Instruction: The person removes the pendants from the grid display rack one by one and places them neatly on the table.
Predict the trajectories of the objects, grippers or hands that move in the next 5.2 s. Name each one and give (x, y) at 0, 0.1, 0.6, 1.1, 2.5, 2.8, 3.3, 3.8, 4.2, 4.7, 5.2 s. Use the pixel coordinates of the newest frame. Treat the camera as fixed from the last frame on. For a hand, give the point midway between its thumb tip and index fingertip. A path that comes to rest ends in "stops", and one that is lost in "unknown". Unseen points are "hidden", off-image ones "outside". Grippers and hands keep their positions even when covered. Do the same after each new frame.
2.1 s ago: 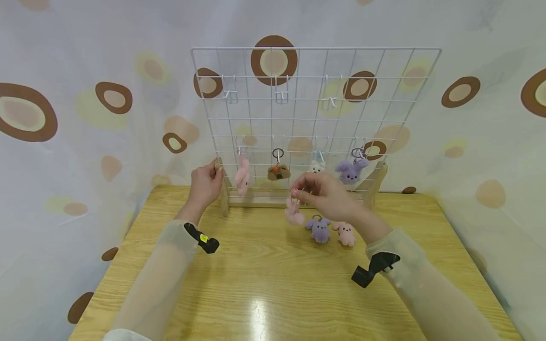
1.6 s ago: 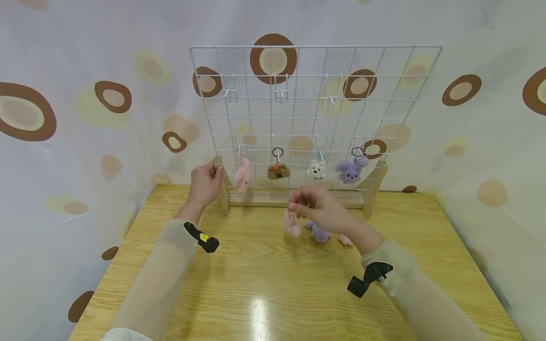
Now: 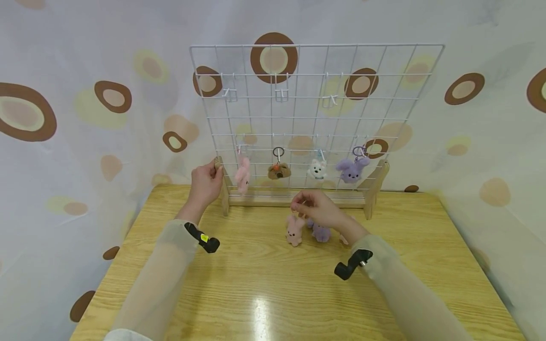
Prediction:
right hand: (298, 205) (298, 204) (295, 200) (294, 199) (295, 201) (297, 200) (302, 198) (318, 193) (338, 182) (356, 169) (367, 159)

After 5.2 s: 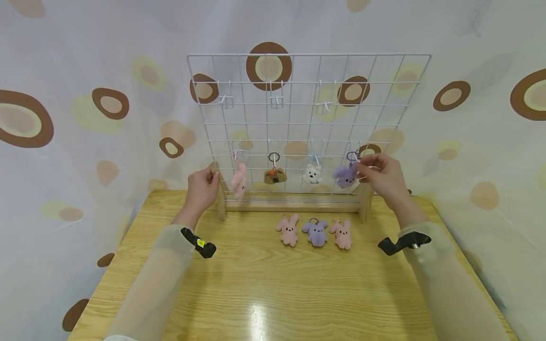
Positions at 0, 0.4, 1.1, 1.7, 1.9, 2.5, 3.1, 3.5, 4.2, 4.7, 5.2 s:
purple plush bunny keychain: (346, 176) (345, 176) (346, 178) (352, 182) (355, 183) (350, 196) (326, 215) (316, 224) (295, 232) (282, 239) (271, 245)
right hand: (360, 163) (358, 161) (358, 160) (364, 161) (366, 163) (360, 178) (337, 196) (325, 202) (303, 212) (289, 220) (277, 226)

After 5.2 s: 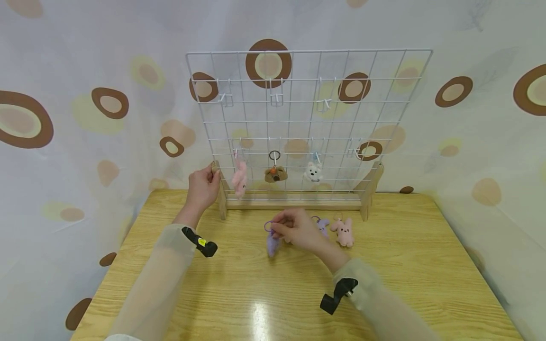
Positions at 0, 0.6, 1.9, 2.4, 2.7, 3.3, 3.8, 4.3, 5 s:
purple plush bunny keychain: (272, 243) (261, 239) (264, 231) (265, 227) stops
right hand: (278, 224) (269, 220) (270, 207) (276, 210) (281, 210) (293, 210) (317, 189) (326, 170) (321, 163)

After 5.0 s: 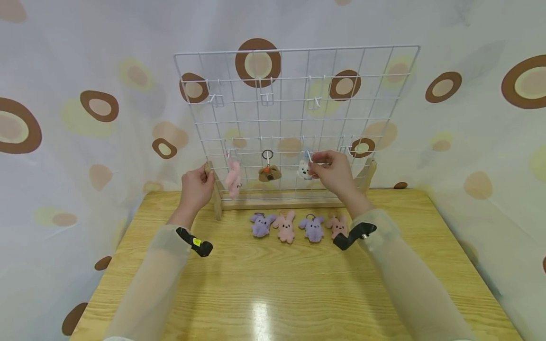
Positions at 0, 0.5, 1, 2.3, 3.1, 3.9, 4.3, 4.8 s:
white plush bear keychain: (305, 170) (304, 171) (305, 171) (304, 177) (305, 179) (301, 191) (298, 198) (292, 206)
right hand: (314, 161) (312, 161) (310, 159) (314, 163) (316, 164) (309, 174) (305, 179) (298, 188)

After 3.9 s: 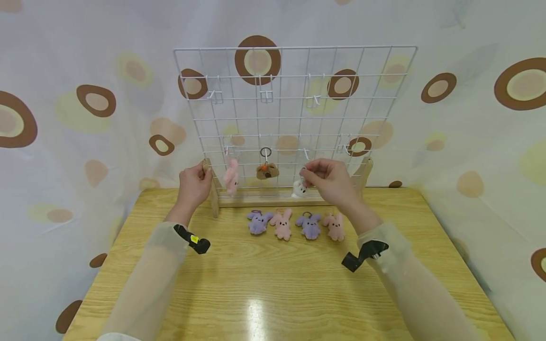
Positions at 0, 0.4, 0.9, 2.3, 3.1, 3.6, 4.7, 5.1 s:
white plush bear keychain: (299, 189) (296, 196) (290, 203) (257, 226) (240, 236) (236, 233) (236, 225) (237, 223)
right hand: (307, 172) (303, 176) (296, 186) (263, 207) (244, 218) (241, 216) (243, 208) (246, 203)

